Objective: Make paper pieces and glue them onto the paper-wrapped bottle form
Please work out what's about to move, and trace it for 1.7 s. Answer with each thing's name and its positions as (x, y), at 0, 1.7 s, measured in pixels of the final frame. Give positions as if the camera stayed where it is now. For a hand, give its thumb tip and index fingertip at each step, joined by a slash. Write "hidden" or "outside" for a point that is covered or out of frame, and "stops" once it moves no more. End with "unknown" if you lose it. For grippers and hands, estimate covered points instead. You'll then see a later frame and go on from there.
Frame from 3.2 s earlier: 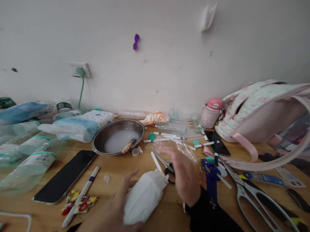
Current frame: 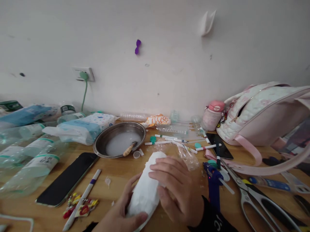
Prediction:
right hand: (158, 190)/(148, 178) (206, 177)/(208, 176)

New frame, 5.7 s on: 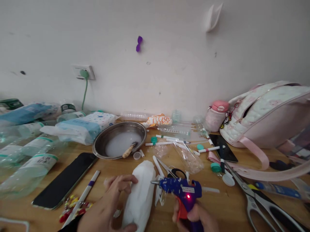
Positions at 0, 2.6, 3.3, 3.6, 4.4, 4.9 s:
white paper-wrapped bottle: (139, 198) (146, 202) (145, 203) (143, 205) stops
blue hot glue gun: (183, 190) hidden (191, 186) (186, 185) (174, 183) (169, 183)
left hand: (129, 216)/(130, 198) (131, 204)/(140, 208) (127, 208)/(139, 202) (128, 201)/(135, 202) (127, 198)/(133, 191) (127, 185)/(138, 181)

